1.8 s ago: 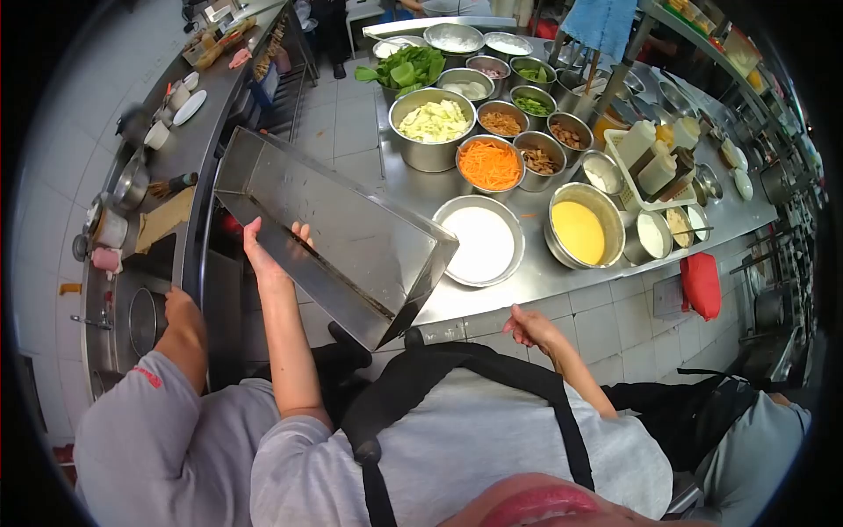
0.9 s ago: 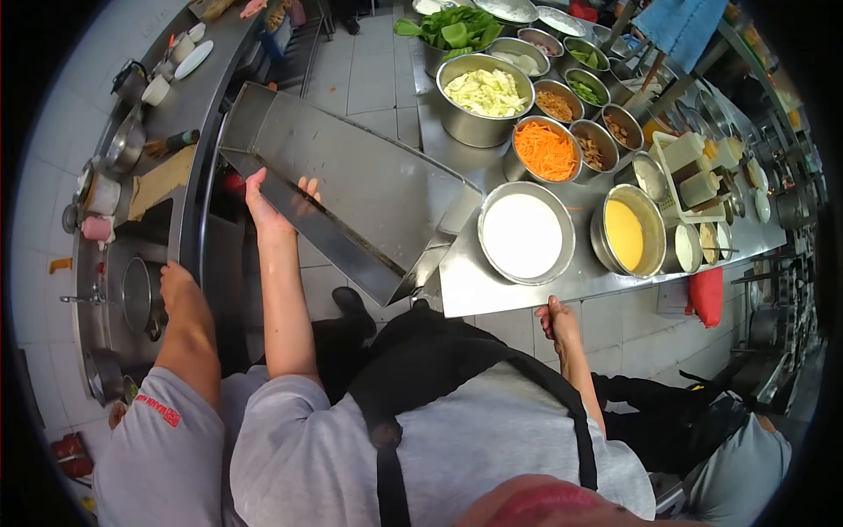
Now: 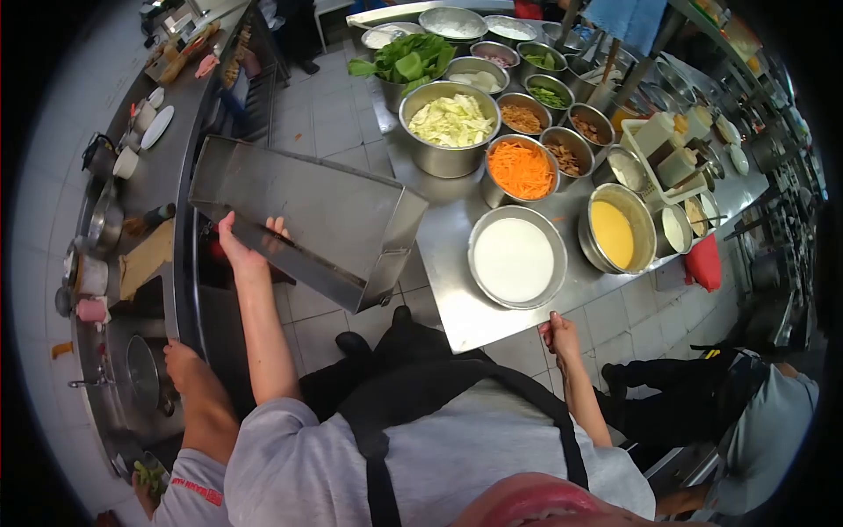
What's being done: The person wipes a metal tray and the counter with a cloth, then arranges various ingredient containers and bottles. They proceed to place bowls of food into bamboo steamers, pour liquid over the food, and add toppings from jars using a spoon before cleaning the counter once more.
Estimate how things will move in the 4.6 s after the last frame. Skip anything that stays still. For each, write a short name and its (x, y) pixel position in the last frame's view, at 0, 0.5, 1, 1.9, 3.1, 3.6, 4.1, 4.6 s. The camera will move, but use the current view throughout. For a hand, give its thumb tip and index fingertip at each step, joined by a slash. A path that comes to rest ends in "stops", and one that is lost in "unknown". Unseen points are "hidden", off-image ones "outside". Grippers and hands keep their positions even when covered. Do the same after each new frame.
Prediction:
long metal tray with clear lid: (308, 221) (314, 191) (300, 202) (294, 164) (232, 58) (204, 44) (176, 52) (170, 52)
left hand: (231, 208)/(258, 207) (236, 172)/(259, 179) (225, 185)/(249, 186) (228, 146)/(250, 153) (179, 51)/(188, 58) (161, 40)/(169, 38) (163, 44)/(160, 46) (164, 45)/(159, 47)
right hand: (553, 306)/(542, 327) (555, 307)/(546, 329) (558, 312)/(549, 333) (570, 315)/(569, 336) (208, 16)/(215, 26) (186, 18)/(185, 15) (190, 31)/(187, 26) (182, 17)/(176, 26)

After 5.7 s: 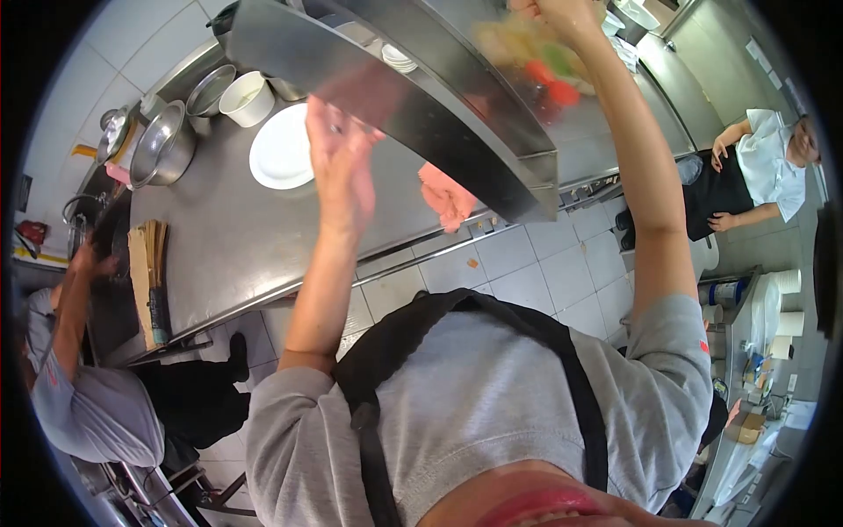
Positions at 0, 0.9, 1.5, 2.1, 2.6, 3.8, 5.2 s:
long metal tray with clear lid: (415, 92) (461, 121) (456, 127) (486, 125) stops
white paper towel: hidden hidden hidden hidden hidden (631, 13) (669, 44)
left hand: (352, 132)/(324, 83) (392, 117)/(405, 116) (386, 120)/(400, 121) (396, 114)/(405, 122) (367, 97)/(350, 104) (635, 58)/(604, 42) (674, 60)/(664, 41)
right hand: outside (456, 41)/(465, 37) (453, 44)/(454, 28) (618, 98)/(618, 70) (661, 65)/(656, 59) (641, 18)/(643, 17) (685, 72)/(678, 56)

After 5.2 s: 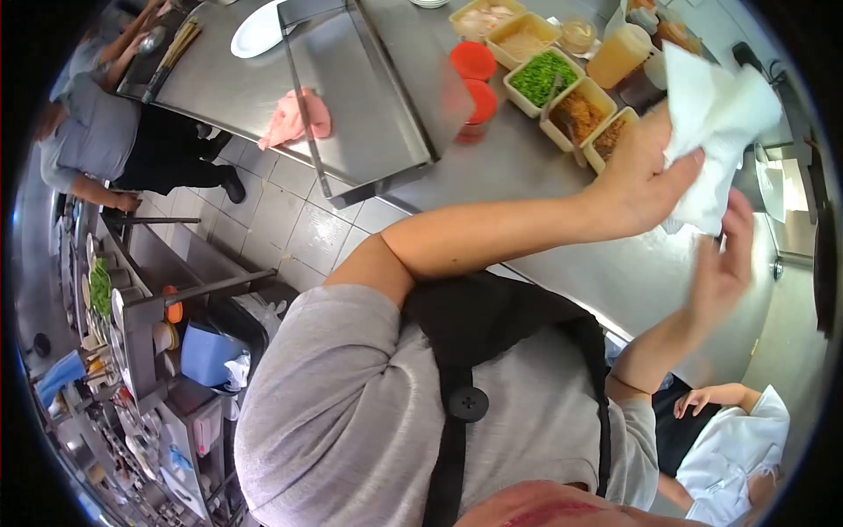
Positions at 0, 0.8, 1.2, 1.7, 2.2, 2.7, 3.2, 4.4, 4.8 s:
long metal tray with clear lid: (358, 99) (358, 99) (350, 92) (354, 91) (348, 91) (348, 91) (348, 91) (337, 71) (344, 92)
white paper towel: (711, 125) outside outside (381, 103) (344, 10) outside (323, 12) outside outside
left hand: (696, 162)/(703, 113) (299, 58)/(266, 41) (299, 66)/(281, 48) (299, 66)/(287, 50) (317, 51)/(297, 10) (333, 73)/(291, 27) (343, 66)/(290, 25) outside outside
right hand: (715, 225)/(732, 191) outside (375, 15)/(375, 6) (422, 71)/(390, 78) (327, 3)/outside outside (333, 24)/(332, 7) (339, 6)/outside outside

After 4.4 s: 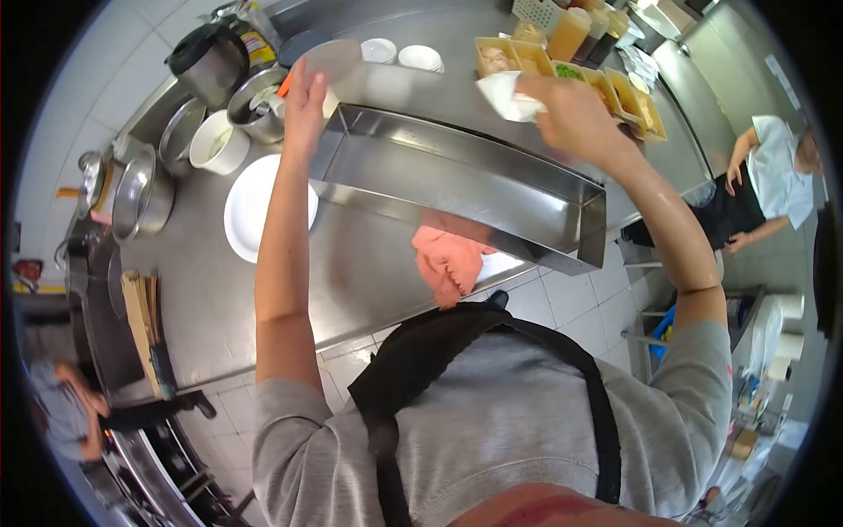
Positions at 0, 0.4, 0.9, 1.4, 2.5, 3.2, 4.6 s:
long metal tray with clear lid: (454, 182) (457, 200) (472, 188) (486, 189) (456, 190) (517, 152) (599, 130)
white paper towel: (510, 96) (402, 83) (603, 97) (658, 166) (466, 156) (662, 206) (503, 211)
left hand: (325, 71)/(305, 58) (312, 54)/(332, 56) (329, 49)/(328, 44) (519, 104)/(518, 80) (525, 108)/(502, 97) (547, 38)/(519, 30) outside
right hand: (545, 105)/(517, 86) (429, 97)/(398, 82) (613, 114)/(618, 114) (646, 183)/(650, 173) (489, 180)/(479, 160) (667, 209)/(656, 200) (507, 218)/(497, 224)

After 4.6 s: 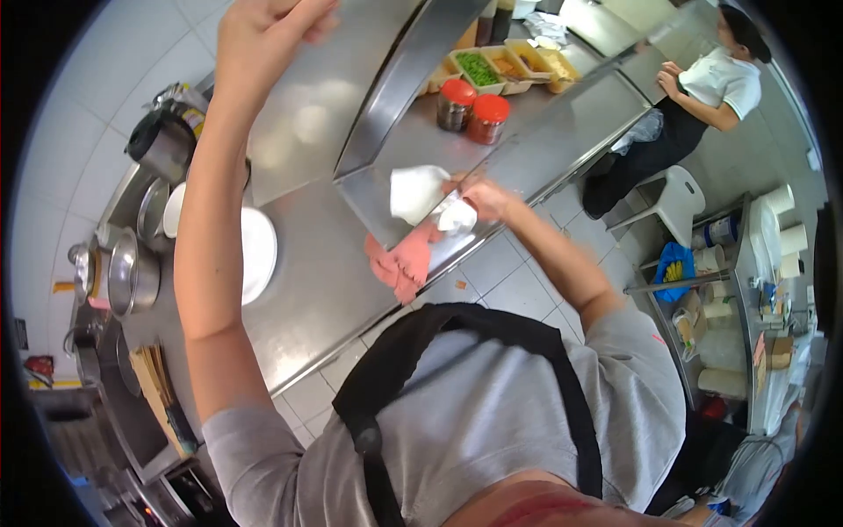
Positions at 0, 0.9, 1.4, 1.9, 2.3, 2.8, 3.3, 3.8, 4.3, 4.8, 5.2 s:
long metal tray with clear lid: (481, 92) (441, 89) (441, 51) (420, 64) (383, 73) (370, 32) (363, 11) (329, 34) (333, 40) (339, 50) (344, 47)
white paper towel: (428, 198) (441, 184) (447, 177) (471, 181) (525, 161) (596, 140) (655, 125) (606, 151) (589, 144) (582, 138) (581, 135)
left hand: outside/(331, 5) outside (285, 4)/(289, 12) outside/(244, 13) (275, 19)/(262, 37) unknown
right hand: (432, 202)/(427, 211) (558, 32)/(585, 6) (477, 154)/(442, 145) (503, 147)/(472, 148) outside unknown

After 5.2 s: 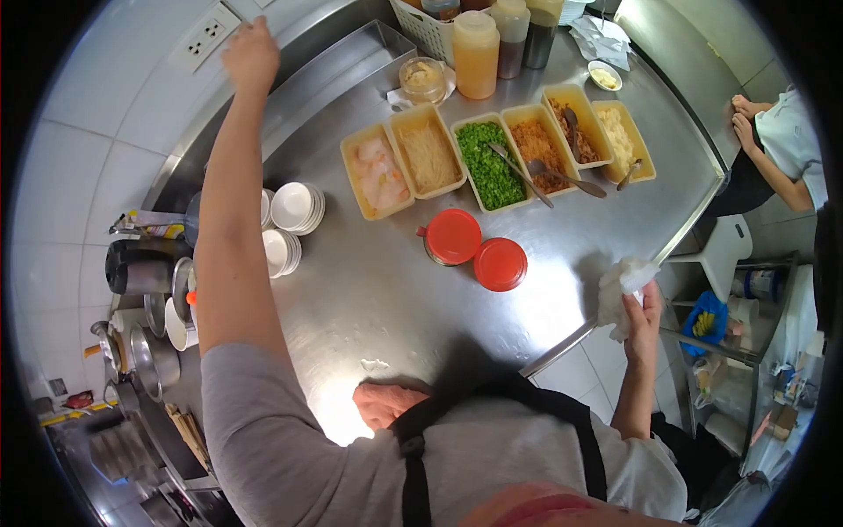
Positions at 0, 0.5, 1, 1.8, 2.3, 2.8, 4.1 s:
long metal tray with clear lid: (316, 90) (300, 106) stops
white paper towel: (624, 292) (618, 298) (614, 308) (650, 282) (430, 66) (413, 79) (335, 157)
small round glass jar: (421, 79) (426, 80) (417, 86) (373, 136) (368, 162) (374, 169) (374, 169)
yellow tub of shrimp: (377, 173) (377, 173) (384, 174) (355, 219) (350, 248) stops
yellow tub of shredded ginger: (427, 152) (427, 152) (426, 150) (411, 194) (414, 225) stops
small white napkin: (399, 97) (399, 97) (443, 87) (400, 129) (389, 150) (399, 154) (399, 154)
left hand: (271, 31)/(265, 18) (440, 74)/(407, 53) (437, 90)/(408, 72) (388, 146)/(361, 129) (370, 182)/(343, 152) (297, 154)/(294, 126) (290, 177)/(262, 147)
right hand: (627, 289)/(629, 262) (620, 297)/(623, 268) (616, 307)/(620, 278) (659, 289)/(658, 248) (426, 68)/(437, 42) (394, 80)/(406, 73) (357, 152)/(349, 151)

